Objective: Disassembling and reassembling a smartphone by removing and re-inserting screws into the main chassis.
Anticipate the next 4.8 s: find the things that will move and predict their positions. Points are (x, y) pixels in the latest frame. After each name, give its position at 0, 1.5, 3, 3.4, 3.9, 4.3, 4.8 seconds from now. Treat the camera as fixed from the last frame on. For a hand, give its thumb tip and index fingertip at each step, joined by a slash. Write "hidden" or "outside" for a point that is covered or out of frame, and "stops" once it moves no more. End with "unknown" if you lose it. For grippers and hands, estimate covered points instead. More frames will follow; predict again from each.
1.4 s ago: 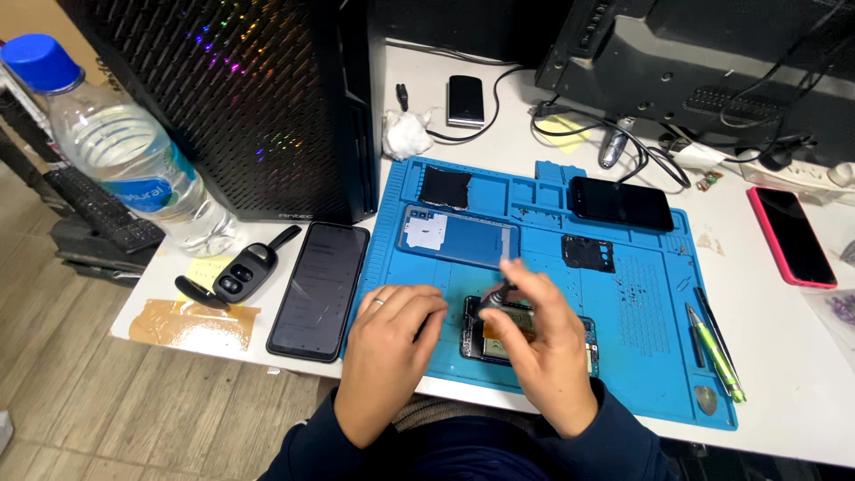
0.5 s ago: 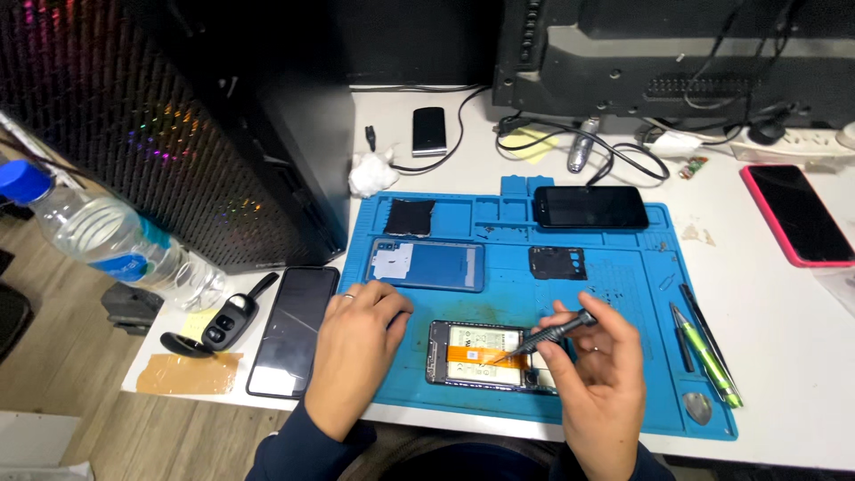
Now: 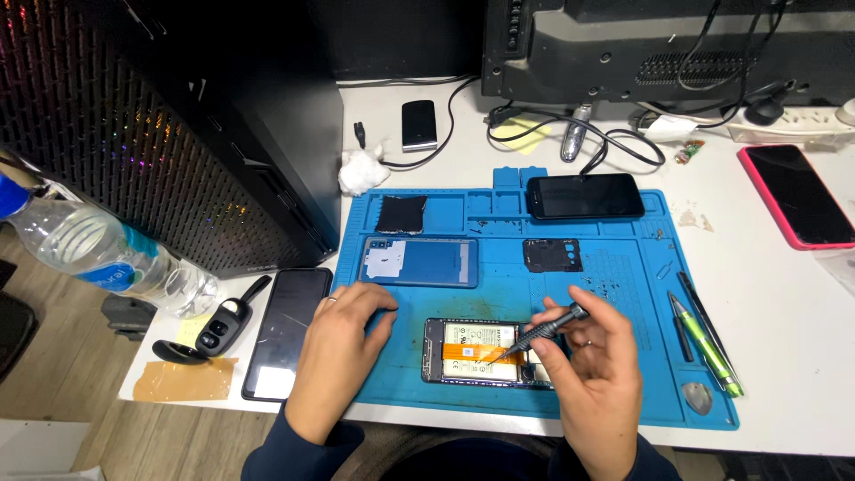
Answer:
left hand: (388, 317)/(394, 313) (386, 318)/(385, 320) (388, 336)/(397, 334) (413, 363)/(417, 359) (415, 369)/(428, 368) (412, 373)/(410, 377) (427, 380)/(418, 380)

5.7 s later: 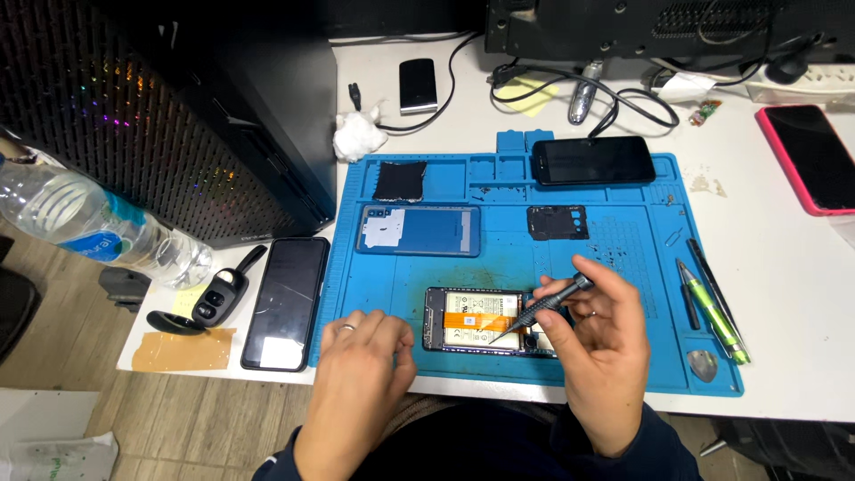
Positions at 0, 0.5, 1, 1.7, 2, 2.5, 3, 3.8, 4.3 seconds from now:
dark precision screwdriver: (541, 307) (540, 308) (541, 307) (541, 308) (540, 309) (538, 308) (539, 309) (537, 308) (452, 311)
left hand: (401, 348)/(404, 346) (418, 343)/(420, 346) (420, 346)/(423, 347) (423, 347)/(425, 346) (421, 347)/(424, 341) (420, 345)/(420, 352) (418, 346)/(416, 356) (418, 347)/(415, 352) (419, 346)/(411, 344)
right hand: (543, 313)/(578, 262) (543, 312)/(578, 262) (542, 313)/(577, 263) (542, 313)/(577, 264) (542, 313)/(577, 263) (542, 313)/(577, 264) (542, 312)/(577, 263) (541, 314)/(573, 265) (451, 323)/(472, 261)

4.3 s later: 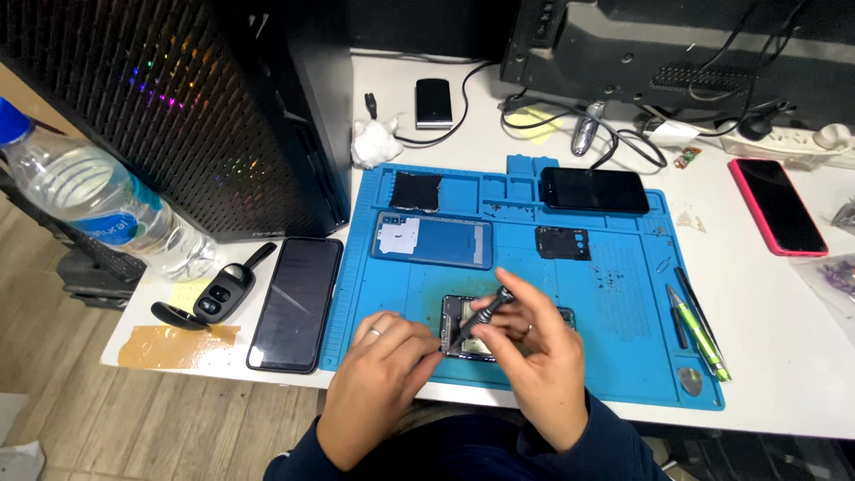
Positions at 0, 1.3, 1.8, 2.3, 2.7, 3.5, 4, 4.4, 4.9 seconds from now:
dark precision screwdriver: (481, 318) (461, 321) (442, 335) (451, 329) (451, 328) (446, 328) (452, 332) (489, 323) (567, 337)
left hand: (442, 351)/(435, 348) (440, 351)/(432, 346) (435, 354)/(430, 350) (428, 353)/(429, 347) (430, 354)/(429, 347) (427, 348)/(427, 344) (430, 347)/(431, 342) (419, 334)/(425, 320) (407, 303)/(420, 292)
right hand: (479, 329)/(504, 271) (464, 334)/(480, 284) (450, 343)/(443, 302) (444, 343)/(457, 296) (452, 342)/(460, 298) (451, 339)/(458, 296) (462, 338)/(466, 300) (483, 339)/(506, 296) (563, 346)/(605, 305)

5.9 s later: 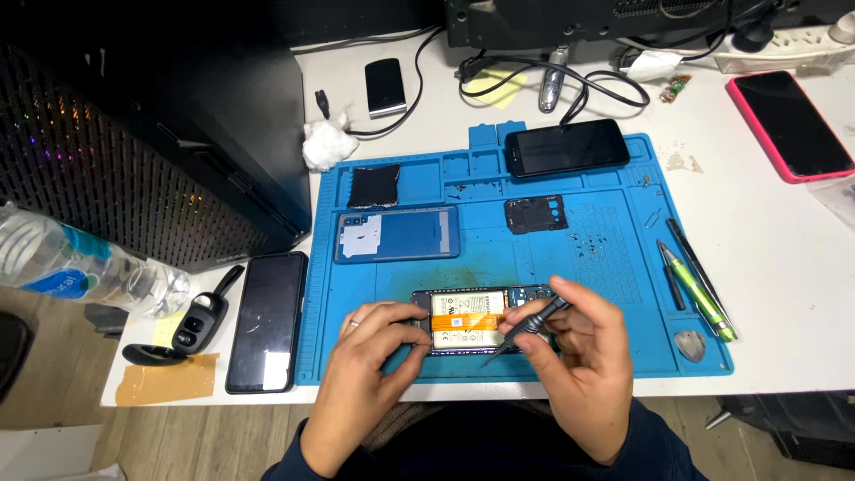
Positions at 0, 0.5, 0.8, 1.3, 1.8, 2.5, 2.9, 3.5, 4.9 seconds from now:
dark precision screwdriver: (529, 327) (525, 329) (524, 329) (521, 328) (482, 321) (444, 313) (425, 325) (426, 321) (518, 329)
left hand: (427, 347)/(428, 343) (424, 348)/(425, 346) (424, 350)/(425, 343) (421, 356)/(424, 348) (416, 360)/(421, 356) (415, 361)/(414, 357) (413, 360)/(413, 358) (413, 359)/(410, 337) (414, 361)/(408, 311)
right hand: (521, 339)/(554, 283) (522, 337)/(555, 282) (522, 338)/(554, 283) (520, 338)/(552, 283) (476, 334)/(502, 276) (439, 327)/(454, 273) (434, 334)/(432, 282) (412, 339)/(417, 293) (503, 349)/(542, 296)

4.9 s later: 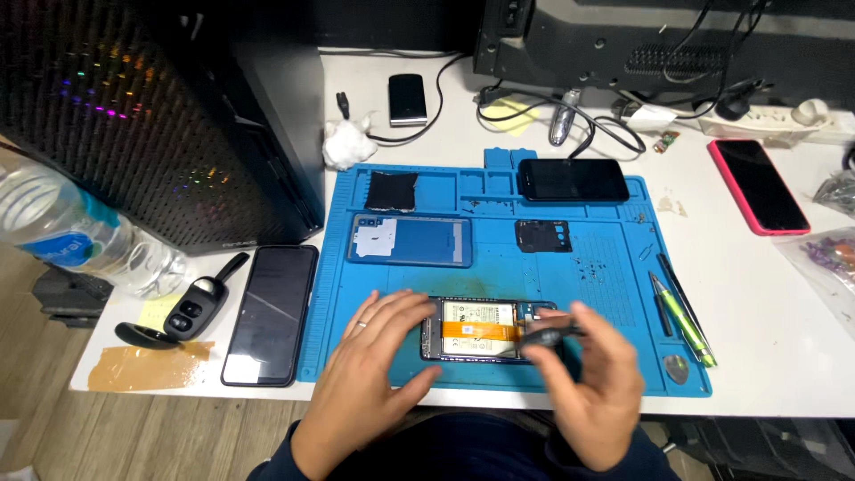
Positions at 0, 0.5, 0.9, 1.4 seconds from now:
dark precision screwdriver: (540, 338) (557, 343) (483, 354) (468, 339)
right hand: (520, 357)/(568, 309) (551, 355)/(602, 310) (470, 379)/(502, 323) (465, 357)/(493, 305)

